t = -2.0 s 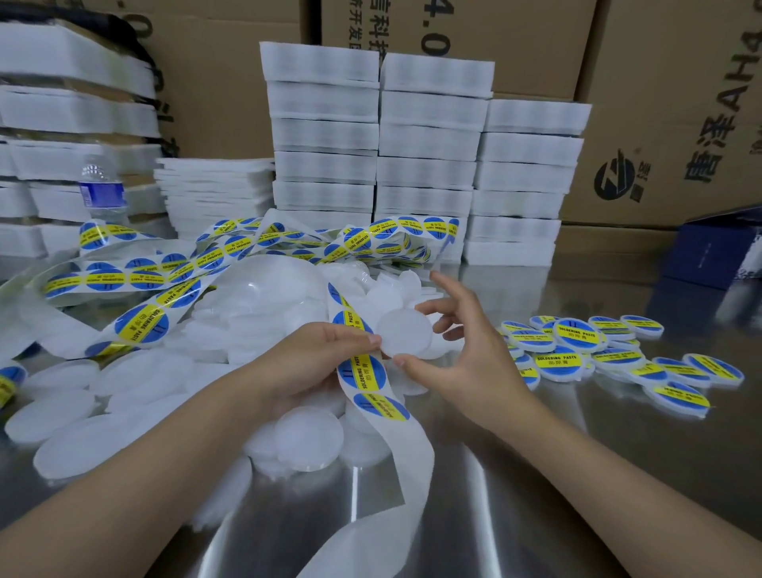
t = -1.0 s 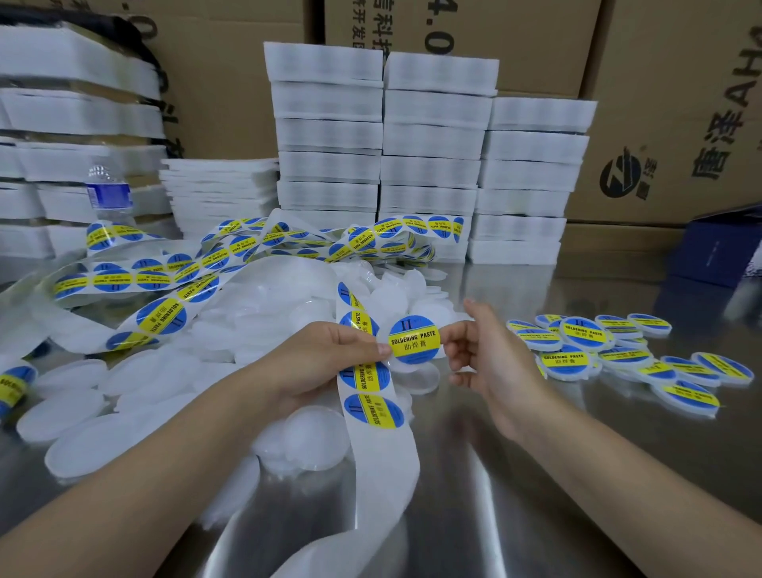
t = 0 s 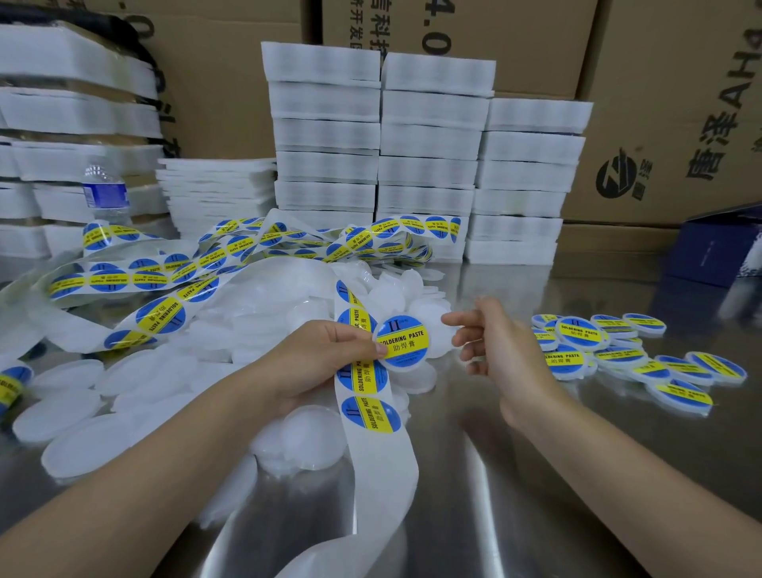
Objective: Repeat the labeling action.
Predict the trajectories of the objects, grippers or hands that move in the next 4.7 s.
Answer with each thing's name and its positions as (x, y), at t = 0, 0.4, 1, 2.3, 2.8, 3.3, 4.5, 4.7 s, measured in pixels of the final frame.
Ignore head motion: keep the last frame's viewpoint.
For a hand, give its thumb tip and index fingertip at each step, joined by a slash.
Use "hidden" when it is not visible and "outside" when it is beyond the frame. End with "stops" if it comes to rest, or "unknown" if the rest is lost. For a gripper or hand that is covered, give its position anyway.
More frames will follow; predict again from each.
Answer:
long strip of blue and yellow labels: (363, 377) (362, 389) (362, 401) (368, 400) (366, 388) (368, 382) (381, 364) (384, 363)
round white plastic lid: (401, 342) (412, 341) (417, 358) (416, 370) (411, 356) (508, 340) hidden hidden
round blue and yellow label: (401, 341) (412, 339) (417, 356) (416, 369) (411, 355) (505, 339) hidden hidden
round blue and yellow label: (370, 415) (358, 432) (355, 445) (369, 435) (372, 424) (379, 423) (398, 391) (400, 391)
round blue and yellow label: (362, 377) (362, 390) (362, 402) (368, 401) (366, 388) (368, 382) (371, 340) (377, 346)
left hand: (388, 353)/(392, 361) (398, 359)/(400, 367) (403, 377)/(401, 384) (410, 381)/(399, 388) (397, 357)/(397, 373) (390, 338)/(406, 363) (377, 360)/(392, 317) (371, 359)/(394, 325)
right hand: (475, 299)/(439, 320) (390, 339)/(408, 338) (392, 346)/(426, 360) (404, 331)/(454, 370) (377, 383)/(394, 313) (492, 348)/(502, 317) (391, 401)/(365, 349) (389, 392)/(379, 355)

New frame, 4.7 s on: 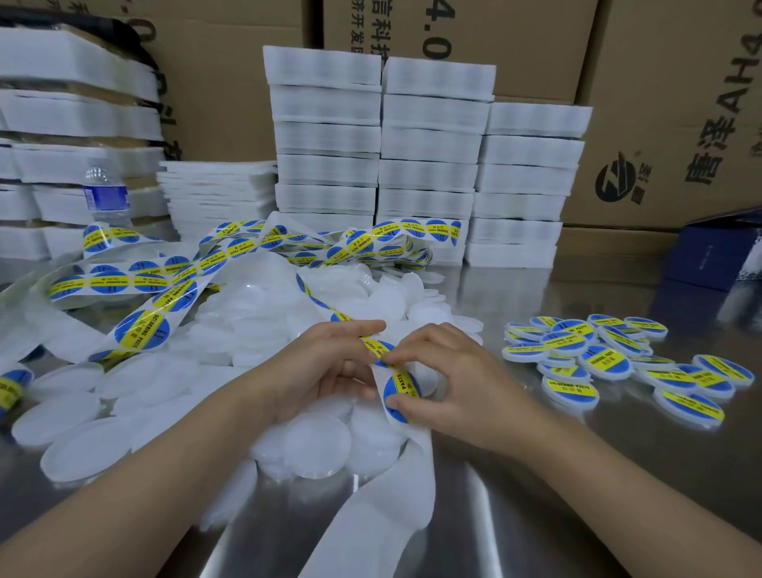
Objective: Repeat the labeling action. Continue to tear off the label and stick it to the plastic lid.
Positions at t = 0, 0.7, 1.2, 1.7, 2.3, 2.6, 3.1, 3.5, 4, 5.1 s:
long strip of blue and yellow labels: (385, 367) (383, 365) (377, 359) (354, 361) (380, 347) (380, 347) (357, 346) (357, 360) (366, 384) (362, 383)
round white plastic lid: (414, 378) (414, 378) (414, 378) (414, 378) (414, 378) (411, 377) (413, 372) (408, 343) (404, 347) (401, 348)
round blue and yellow label: (401, 394) (408, 399) (402, 394) (418, 314) (410, 309) (407, 315) (405, 311) (443, 278) (437, 301) (400, 344)
round blue and yellow label: (377, 349) (379, 357) (374, 350) (354, 361) (378, 344) (378, 344) (353, 341) (369, 386) (373, 414) (367, 412)
left hand: (372, 362)/(394, 328) (379, 373)/(400, 327) (375, 327)/(390, 321) (355, 347)/(369, 285) (346, 306)/(327, 267) (359, 298)/(352, 277) (349, 344)/(370, 318) (369, 329)/(381, 322) (394, 362)/(393, 375) (393, 356)/(389, 372)
right hand: (390, 395)/(380, 359) (378, 393)/(403, 372) (381, 377)/(406, 374) (449, 300)/(430, 321) (403, 386)/(410, 310) (410, 383)/(399, 320) (428, 364)/(400, 312) (424, 330)/(436, 279) (425, 330)/(434, 294) (448, 303)/(416, 336)

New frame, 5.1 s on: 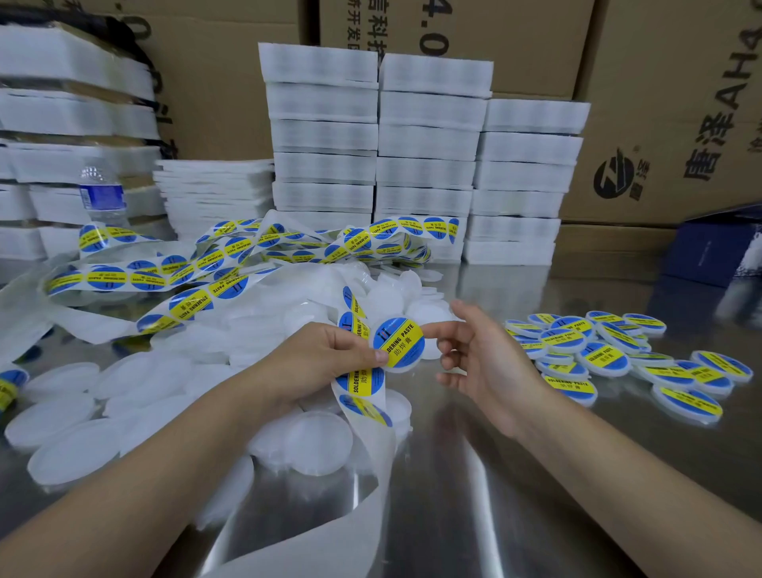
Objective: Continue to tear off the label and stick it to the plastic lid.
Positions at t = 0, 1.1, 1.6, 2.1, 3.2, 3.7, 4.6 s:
long strip of blue and yellow labels: (360, 381) (359, 400) (360, 400) (361, 400) (365, 392) (362, 386) (363, 378)
round white plastic lid: (398, 346) (406, 360) (408, 365) (410, 366) (407, 352) (400, 357) (530, 315)
round blue and yellow label: (398, 342) (406, 358) (408, 362) (410, 363) (407, 351) (400, 356) (530, 313)
round blue and yellow label: (364, 410) (353, 433) (354, 434) (355, 434) (365, 424) (362, 419) (362, 416)
left hand: (390, 354)/(387, 370) (399, 382)/(393, 393) (399, 380)/(395, 390) (398, 381)/(393, 392) (395, 360)/(401, 378) (393, 347)/(399, 369) (365, 369)/(388, 290)
right hand: (445, 300)/(414, 334) (384, 358)/(413, 365) (393, 343)/(428, 368) (414, 325)/(440, 363) (387, 375)/(393, 337) (416, 336)/(386, 336) (518, 325)/(556, 304)

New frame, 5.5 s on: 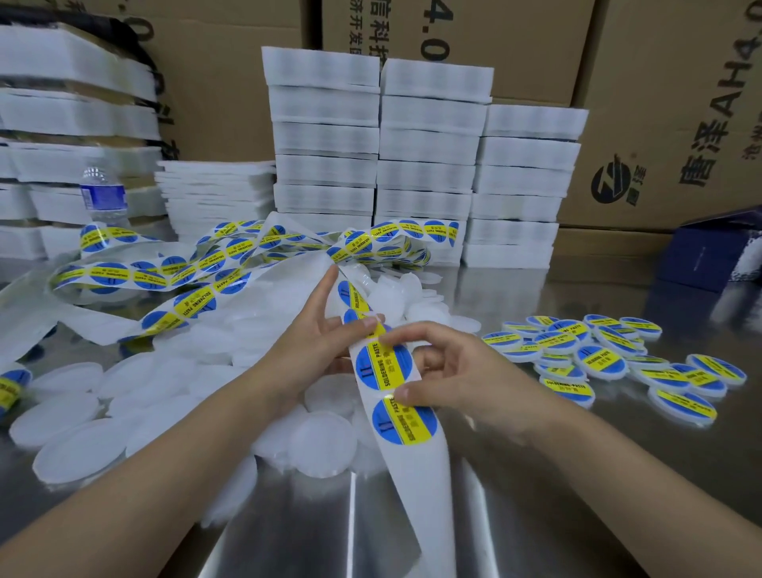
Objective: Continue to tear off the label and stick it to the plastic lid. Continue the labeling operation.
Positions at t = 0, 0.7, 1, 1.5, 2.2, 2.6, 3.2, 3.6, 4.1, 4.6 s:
long strip of blue and yellow labels: (382, 365) (337, 358) (326, 352) (337, 354) (358, 320) (351, 341) (336, 322) (316, 345) (318, 332) (319, 362)
round blue and yellow label: (404, 421) (394, 432) (408, 455) (410, 435) (421, 408) (441, 413) (431, 421) (436, 413) (434, 373) (461, 277)
left hand: (378, 318)/(339, 260) (301, 293)/(288, 244) (265, 241)/(278, 246) (262, 267)/(272, 262) (276, 298)/(283, 270) (191, 249)/(245, 247) (220, 256)/(224, 270) (191, 262)/(193, 278) (176, 269)/(168, 283) (288, 263)/(291, 284)
right hand: (390, 399)/(374, 349) (419, 468)/(396, 447) (432, 485)/(411, 470) (428, 465)/(410, 450) (420, 429)/(373, 360) (406, 406)/(383, 381) (402, 409)/(411, 392) (414, 407)/(399, 392) (452, 386)/(459, 361) (463, 326)/(458, 281)

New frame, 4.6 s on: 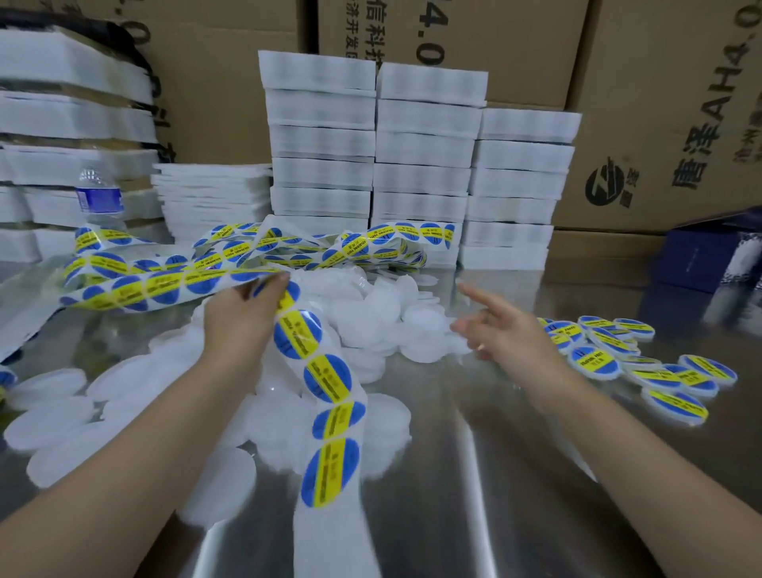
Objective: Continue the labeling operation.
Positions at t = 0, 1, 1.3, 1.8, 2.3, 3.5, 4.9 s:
long strip of blue and yellow labels: (316, 364) (380, 363) (374, 363) (375, 371) (374, 379) (348, 382) (358, 384)
round white plastic lid: hidden (422, 344) (422, 344) (422, 344) (422, 344) (429, 339) (406, 346)
round blue and yellow label: (456, 279) (448, 298) (456, 300) (465, 296) (480, 275) (467, 277) (407, 345)
left hand: (284, 266)/(287, 286) (384, 305)/(389, 325) (399, 318)/(389, 318) (366, 337)/(385, 330) (370, 343)/(386, 342) (371, 316)/(377, 321) (394, 355)/(393, 346)
right hand: (458, 327)/(453, 283) (426, 361)/(429, 294) (432, 355)/(438, 294) (425, 357)/(448, 287) (430, 345)/(462, 269) (410, 348)/(447, 270) (440, 301)/(412, 323)

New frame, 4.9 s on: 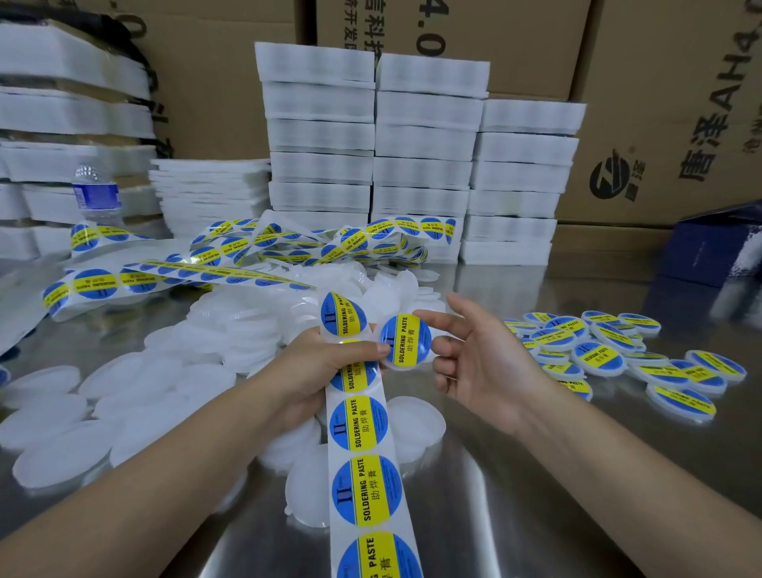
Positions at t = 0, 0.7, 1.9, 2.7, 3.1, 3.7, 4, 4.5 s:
long strip of blue and yellow labels: (355, 381) (355, 383) (362, 391) (340, 379) (329, 376) (288, 366) (277, 368) (274, 373)
round white plastic lid: (404, 342) (401, 342) (422, 356) (443, 315) (545, 330) (611, 370) stops
round blue and yellow label: (405, 341) (403, 339) (422, 354) (443, 313) (545, 328) (611, 367) stops
left hand: (392, 351)/(391, 343) (390, 350)/(388, 340) (408, 365)/(410, 363) (363, 303)/(380, 317) (329, 300)/(352, 282) (215, 283)/(212, 289) (183, 281)/(165, 288) (186, 288)/(169, 293)
right hand: (439, 296)/(411, 319) (439, 296)/(406, 316) (419, 304)/(444, 361) (447, 303)/(442, 304) (548, 317)/(550, 311) (388, 357)/(383, 330) (350, 499)/(311, 391) (332, 470)/(307, 410)

